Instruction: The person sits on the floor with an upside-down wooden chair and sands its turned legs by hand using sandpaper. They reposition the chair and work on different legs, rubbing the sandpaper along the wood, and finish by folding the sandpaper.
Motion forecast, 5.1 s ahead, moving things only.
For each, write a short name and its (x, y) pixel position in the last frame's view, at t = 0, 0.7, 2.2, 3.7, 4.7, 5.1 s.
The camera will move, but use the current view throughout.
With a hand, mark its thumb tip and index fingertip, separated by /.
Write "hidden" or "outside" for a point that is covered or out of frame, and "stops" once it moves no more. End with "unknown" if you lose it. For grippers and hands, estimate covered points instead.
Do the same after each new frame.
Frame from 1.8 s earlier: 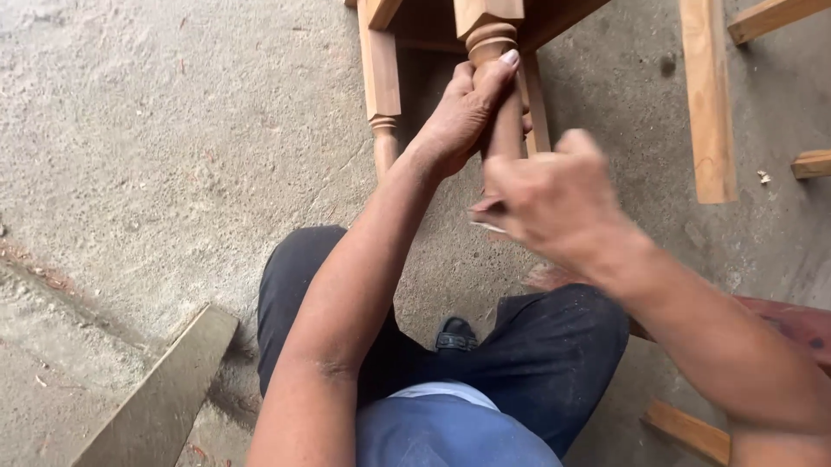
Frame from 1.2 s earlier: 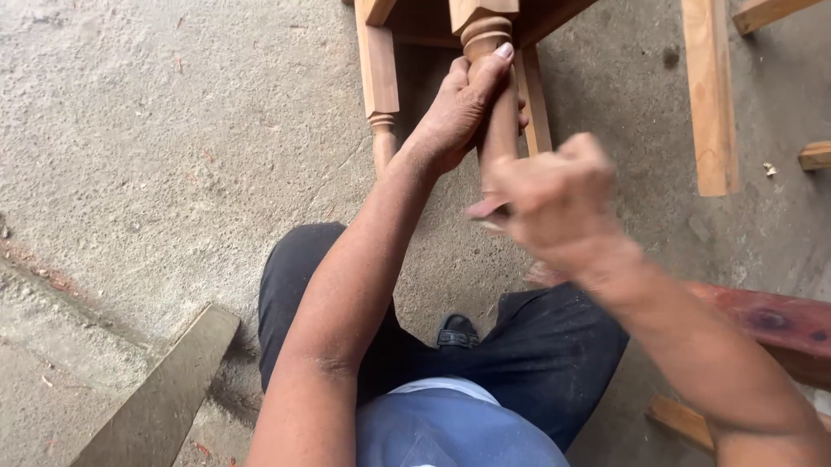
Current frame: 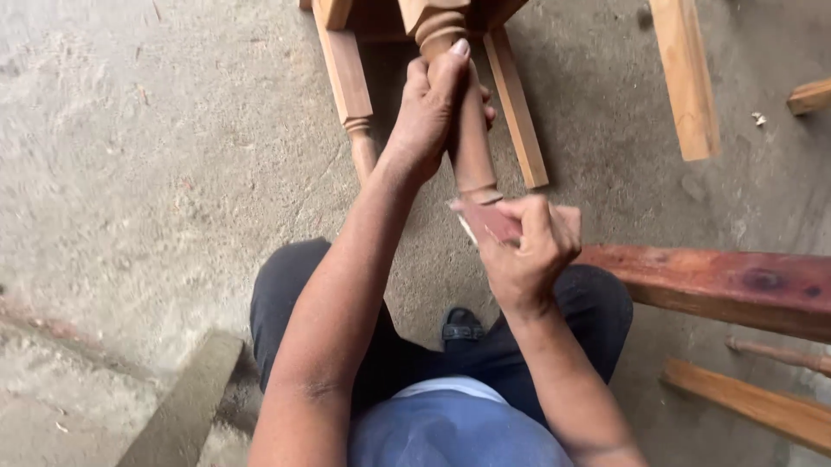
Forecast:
folded reddish sandpaper: (486, 222) (516, 237) (537, 208) (507, 245) (531, 184) (515, 174)
left hand: (460, 54)/(451, 64) (453, 46)/(449, 64) (471, 36)/(463, 55) (485, 58)/(477, 84) (455, 41)/(463, 80) (451, 39)/(451, 63)
right hand: (455, 219)/(504, 222) (499, 219)/(527, 226) (527, 200)/(539, 209) (509, 221)/(495, 230) (511, 187)/(528, 184) (482, 163)/(515, 165)

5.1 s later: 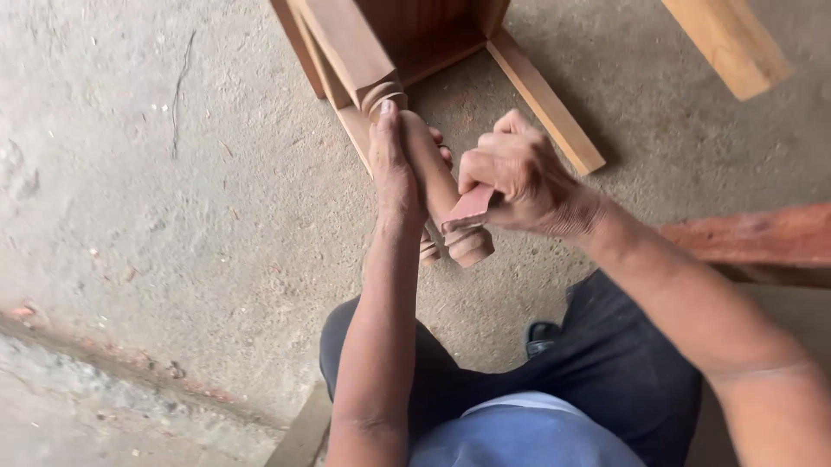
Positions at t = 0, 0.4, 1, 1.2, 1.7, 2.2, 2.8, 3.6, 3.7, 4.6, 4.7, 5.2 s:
folded reddish sandpaper: (469, 209) (427, 250) (443, 248) (500, 211) (477, 221) (473, 233) (456, 249) (483, 231) (471, 227) (438, 188) (472, 248) (468, 222)
left hand: (387, 106)/(408, 118) (385, 113)/(399, 120) (393, 116)/(407, 122) (393, 117)/(408, 121) (396, 117)/(412, 122) (397, 119)/(411, 119) (405, 114)/(421, 115) (396, 119)/(409, 118) (394, 121)/(408, 119) (369, 98)/(421, 91) (368, 91)/(420, 90) (390, 91)/(412, 88)
right hand: (432, 209)/(468, 201) (427, 279)/(439, 226) (415, 254)/(457, 227) (469, 234)/(506, 197) (439, 247)/(477, 213) (440, 246)/(479, 222) (440, 246)/(460, 227) (446, 255)/(483, 225) (446, 250)/(489, 221) (418, 180)/(455, 162) (443, 224)/(472, 204) (444, 208)/(466, 183)

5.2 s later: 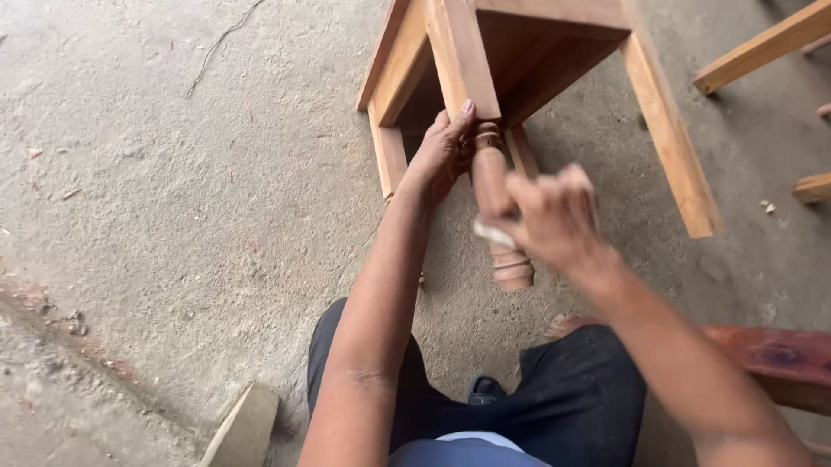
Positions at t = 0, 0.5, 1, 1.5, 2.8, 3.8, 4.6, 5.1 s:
folded reddish sandpaper: (495, 232) (473, 178) (495, 247) (493, 224) (507, 251) (482, 263) (508, 262) (490, 274)
left hand: (466, 104)/(475, 112) (473, 107)/(483, 113) (465, 103)/(476, 106) (465, 104)/(451, 96) (464, 106)/(450, 102) (471, 103)/(459, 98) stops
right hand: (477, 214)/(508, 199) (477, 176)/(489, 174) (478, 223)/(510, 219) (479, 244)/(515, 226) (500, 243)/(534, 239) (482, 240)/(505, 241) (487, 258)/(515, 252) (477, 265)/(505, 255)

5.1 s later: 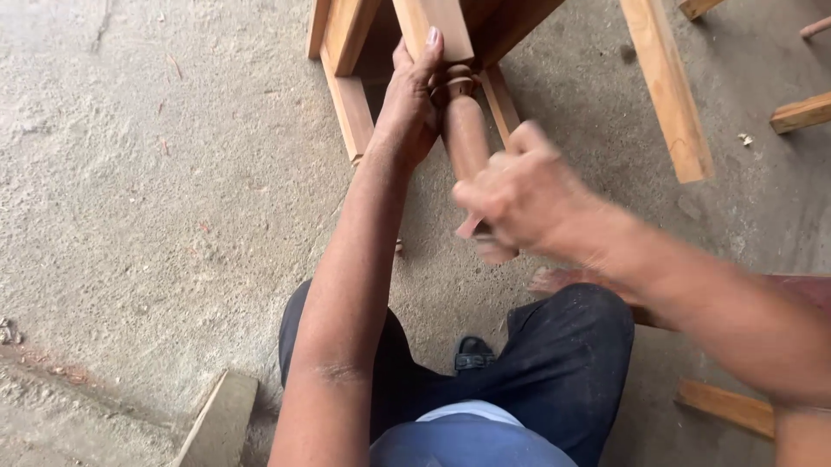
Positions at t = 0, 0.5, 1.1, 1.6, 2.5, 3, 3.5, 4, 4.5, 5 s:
folded reddish sandpaper: (470, 227) (552, 200) (500, 114) (487, 83) (499, 144) (513, 144) (496, 136) (496, 102) (526, 149) (498, 166)
left hand: (434, 29)/(426, 24) (433, 17)/(422, 18) outside outside outside outside outside outside outside outside
right hand: (456, 218)/(485, 205) (509, 207)/(540, 193) (494, 107)/(488, 122) (478, 79)/(480, 96) (510, 111)/(483, 114) (506, 141)/(497, 122) (501, 129)/(486, 108) (489, 129)/(484, 102) (493, 189)/(483, 167) (473, 190)/(465, 179)

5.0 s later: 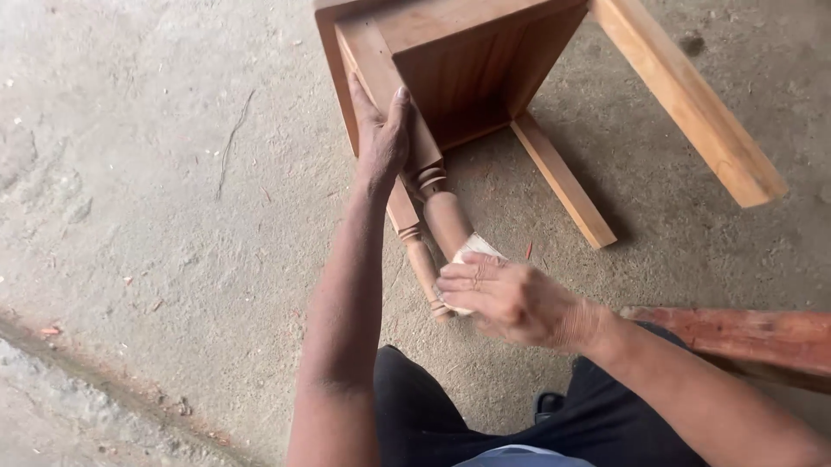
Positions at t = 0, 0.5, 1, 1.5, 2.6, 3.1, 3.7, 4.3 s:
folded reddish sandpaper: (473, 259) (455, 219) (445, 196) (480, 292) (473, 261) (491, 287) (485, 273) (495, 293)
left hand: (404, 93)/(349, 74) (408, 92)/(352, 66) (408, 94)/(356, 69) (415, 87)/(359, 62) (400, 77)/(369, 67) (409, 72)/(388, 65) stops
right hand: (453, 285)/(442, 278) (440, 267)/(435, 263) (425, 243)/(422, 237) (482, 319)/(462, 304) (486, 235)/(460, 231) (505, 270)/(479, 255) (499, 281)/(472, 268) (505, 294)/(482, 276)

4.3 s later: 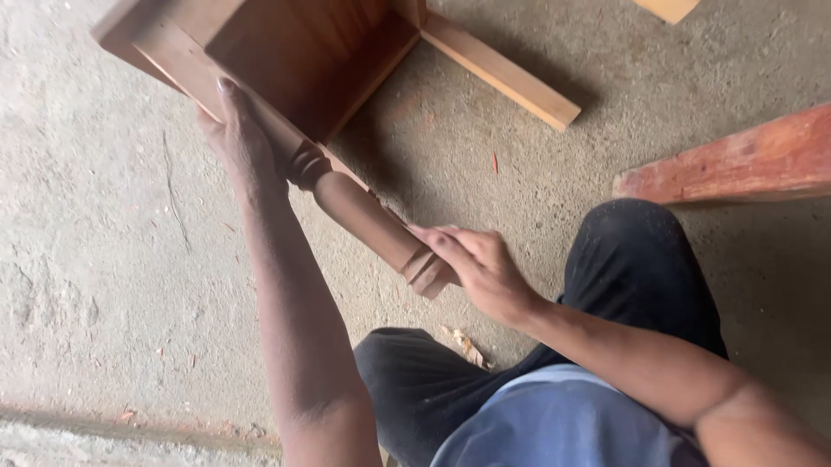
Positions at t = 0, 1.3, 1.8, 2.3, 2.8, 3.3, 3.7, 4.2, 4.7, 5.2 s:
folded reddish sandpaper: (430, 241) (332, 180) (359, 232) (347, 241) (289, 206) (315, 237) (421, 270) (348, 212) (333, 202) (357, 174)
left hand: (224, 86)/(207, 84) (209, 104)/(190, 111) (217, 117)/(195, 140) (221, 112)/(195, 136) (223, 108)/(196, 131) (232, 107)/(203, 128) (222, 105)/(190, 132) (213, 95)/(185, 110) (218, 91)/(198, 89) (226, 92)/(204, 90)
right hand: (436, 239)/(412, 232) (354, 195)/(336, 181) (366, 267)/(338, 255) (378, 275)/(375, 274) (332, 242)/(324, 244) (342, 267)/(326, 268) (433, 187)/(414, 196) (395, 193)/(373, 211) (392, 189)/(367, 213) (340, 240)/(321, 227)

